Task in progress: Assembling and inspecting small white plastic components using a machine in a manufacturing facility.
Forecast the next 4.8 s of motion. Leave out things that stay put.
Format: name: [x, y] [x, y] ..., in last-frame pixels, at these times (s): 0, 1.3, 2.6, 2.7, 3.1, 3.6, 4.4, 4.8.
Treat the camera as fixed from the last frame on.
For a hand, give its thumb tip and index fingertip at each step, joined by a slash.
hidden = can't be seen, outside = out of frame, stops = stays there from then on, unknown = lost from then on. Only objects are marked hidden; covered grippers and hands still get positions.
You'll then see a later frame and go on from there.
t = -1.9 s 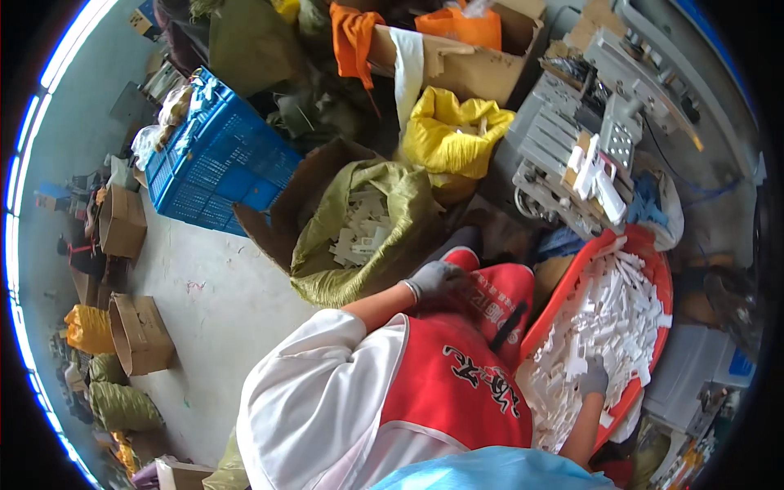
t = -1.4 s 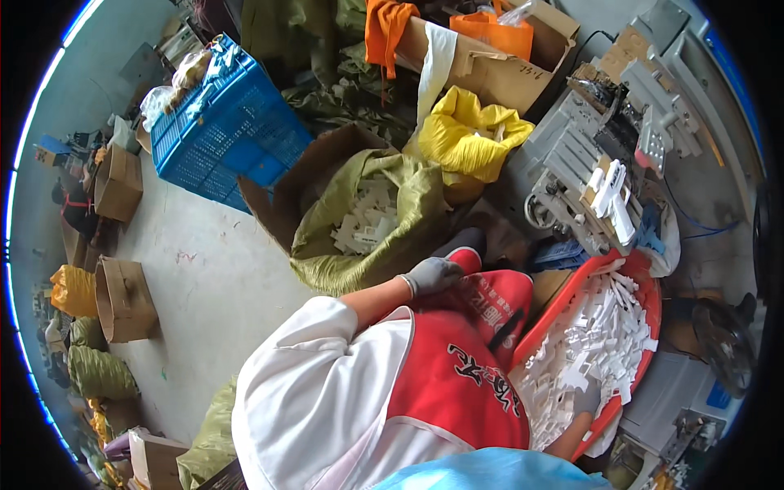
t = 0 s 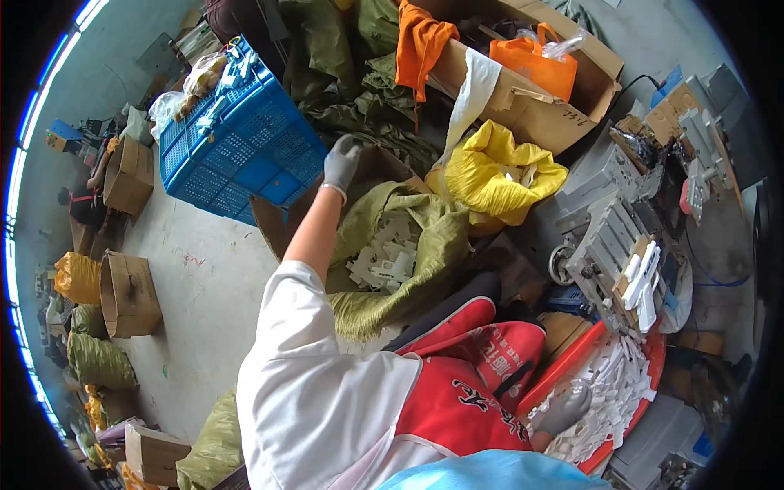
empty olive-green woven sack: hidden hidden [327, 43] [327, 43] [329, 26] [428, 53] [430, 164] [439, 164]
left hand: [362, 145]/[355, 134] [373, 158]/[362, 145] [354, 118]/[326, 108] [342, 88]/[300, 80] [330, 39]/[283, 42] [428, 51]/[437, 42] [381, 143]/[381, 138] [407, 161]/[402, 152]
right hand: [568, 395]/[582, 388] [526, 331]/[540, 324] [526, 330]/[540, 324] [527, 330]/[541, 323] [528, 335]/[542, 329] [528, 330]/[542, 322] [531, 331]/[544, 325] [531, 335]/[544, 329]

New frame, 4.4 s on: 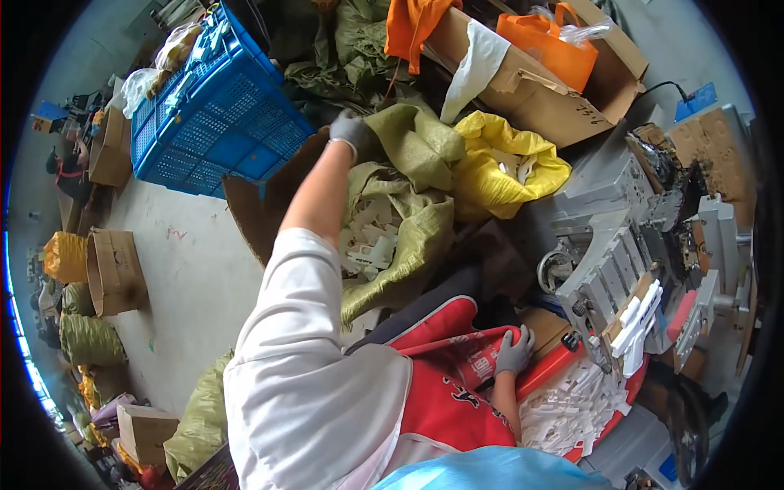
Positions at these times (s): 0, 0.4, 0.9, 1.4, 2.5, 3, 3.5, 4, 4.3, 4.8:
left hand: [360, 118]/[360, 112] [387, 140]/[382, 129] [335, 78]/[326, 69] [319, 84]/[313, 76] [341, 124]/[337, 109] [377, 174]/[384, 164] [412, 300]/[419, 286] [429, 320]/[433, 311] [432, 325]/[436, 315] [470, 293]/[482, 281]
right hand: [511, 331]/[525, 326] [511, 335]/[525, 329] [510, 329]/[524, 324] [510, 332]/[525, 324] [511, 338]/[520, 332] [543, 412]/[551, 409] [560, 366]/[573, 353] [552, 402]/[560, 391] [541, 425]/[554, 412] [556, 434]/[562, 428]

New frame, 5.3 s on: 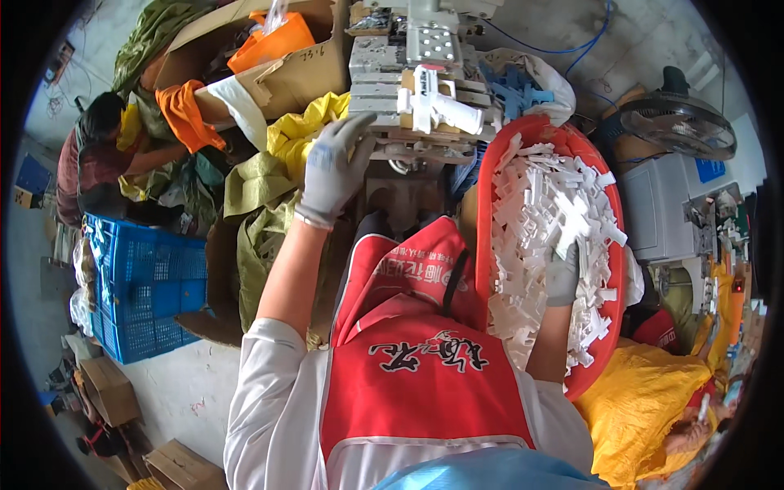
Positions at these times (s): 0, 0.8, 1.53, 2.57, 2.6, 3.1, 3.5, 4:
white plastic toy gun shell: [441, 107] [441, 108] [295, 201] hidden hidden hidden hidden hidden
white plastic toy gun shell: [570, 222] [528, 222] [433, 92] [437, 103] stops
left hand: [370, 141]/[370, 119] [403, 114]/[410, 85] [285, 233]/[278, 219] [271, 298]/[266, 294] [273, 299]/[268, 295] [302, 312]/[300, 309] stops
right hand: [575, 246]/[571, 233] [535, 245]/[525, 234] [467, 118]/[459, 98] [417, 263]/[413, 249] [418, 262]/[415, 249] [431, 263]/[431, 248] stops

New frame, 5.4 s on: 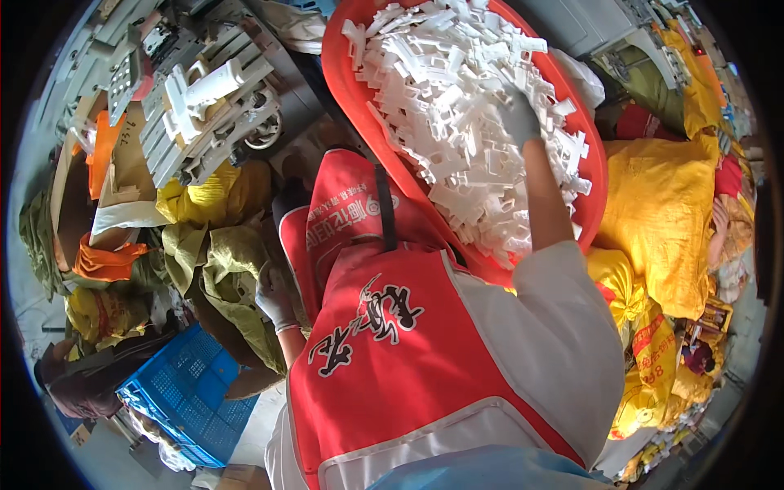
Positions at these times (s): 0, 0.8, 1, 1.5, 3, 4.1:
white plastic toy gun shell: [196, 96] [196, 96] [196, 96] [196, 96] [206, 267] hidden
white plastic toy gun shell: hidden hidden hidden [430, 86] [191, 92] [203, 98]
left hand: [274, 270]/[270, 264] [282, 264]/[278, 257] [285, 262]/[281, 254] [239, 258]/[234, 248] [218, 290]/[214, 288] [248, 291]/[245, 285]
right hand: [490, 104]/[499, 88] [482, 122]/[494, 97] [483, 107]/[493, 89] [453, 98]/[450, 85] [240, 73]/[205, 77] [464, 131]/[474, 106]

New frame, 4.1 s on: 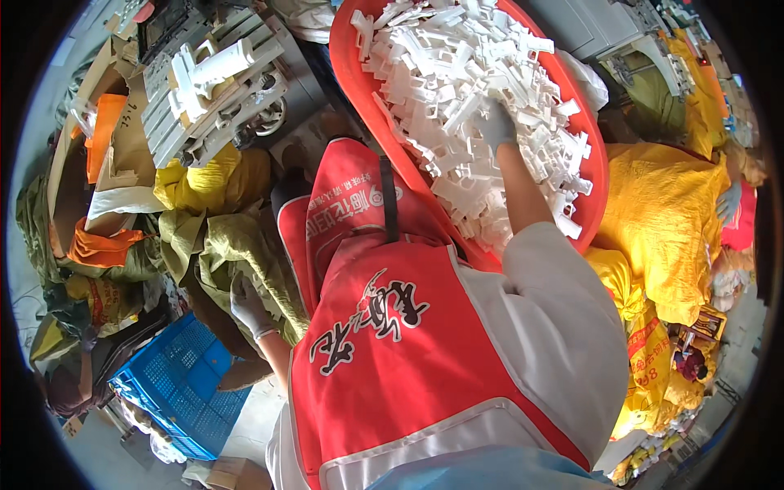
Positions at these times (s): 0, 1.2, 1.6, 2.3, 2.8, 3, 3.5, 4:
white plastic toy gun shell: [205, 76] [205, 76] [203, 69] [194, 270] hidden hidden hidden hidden
white plastic toy gun shell: [466, 113] [437, 94] [407, 50] [200, 69] [205, 72] stops
left hand: [244, 281]/[240, 275] [173, 160]/[161, 146] [187, 105]/[179, 92] [208, 291]/[202, 291] [254, 325]/[250, 323] [246, 301]/[245, 298] [250, 280]/[249, 276] [247, 273]/[244, 268]
right hand: [465, 124]/[476, 100] [450, 108]/[439, 101] [422, 77]/[411, 60] [246, 54]/[217, 53] [414, 88]/[404, 69] [485, 134]/[483, 120] [426, 127]/[429, 106] [493, 114]/[491, 108]

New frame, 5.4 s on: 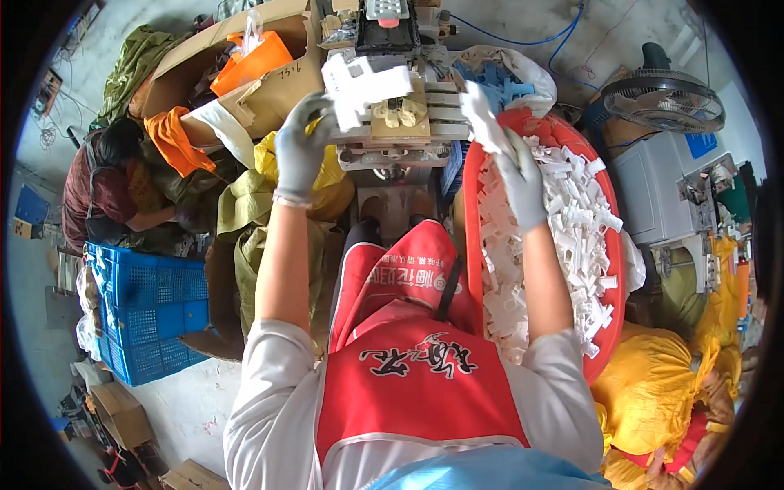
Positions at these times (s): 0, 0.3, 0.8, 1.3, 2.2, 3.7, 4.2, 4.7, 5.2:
white plastic toy gun shell: [361, 88] [279, 186] [273, 273] hidden hidden hidden hidden hidden hidden
white plastic toy gun shell: [483, 119] [395, 101] [411, 113] [411, 113] [411, 113] [267, 245] hidden hidden hidden
white plastic toy gun shell: hidden hidden hidden hidden [494, 256] [396, 107] [408, 109] stops
left hand: [332, 117]/[326, 106] [268, 215]/[262, 208] [264, 294]/[258, 289] [292, 278]/[292, 272] [307, 213]/[309, 203] [261, 270]/[256, 266] [263, 294]/[260, 287] [295, 267]/[294, 260] [309, 215]/[308, 203]
right hand: [499, 155]/[504, 132] [435, 123]/[421, 98] [505, 180]/[506, 156] [509, 280]/[512, 267] [496, 271]/[501, 256] [435, 133]/[422, 97] [506, 269]/[509, 253] [534, 254]/[531, 246] [526, 247]/[522, 235]

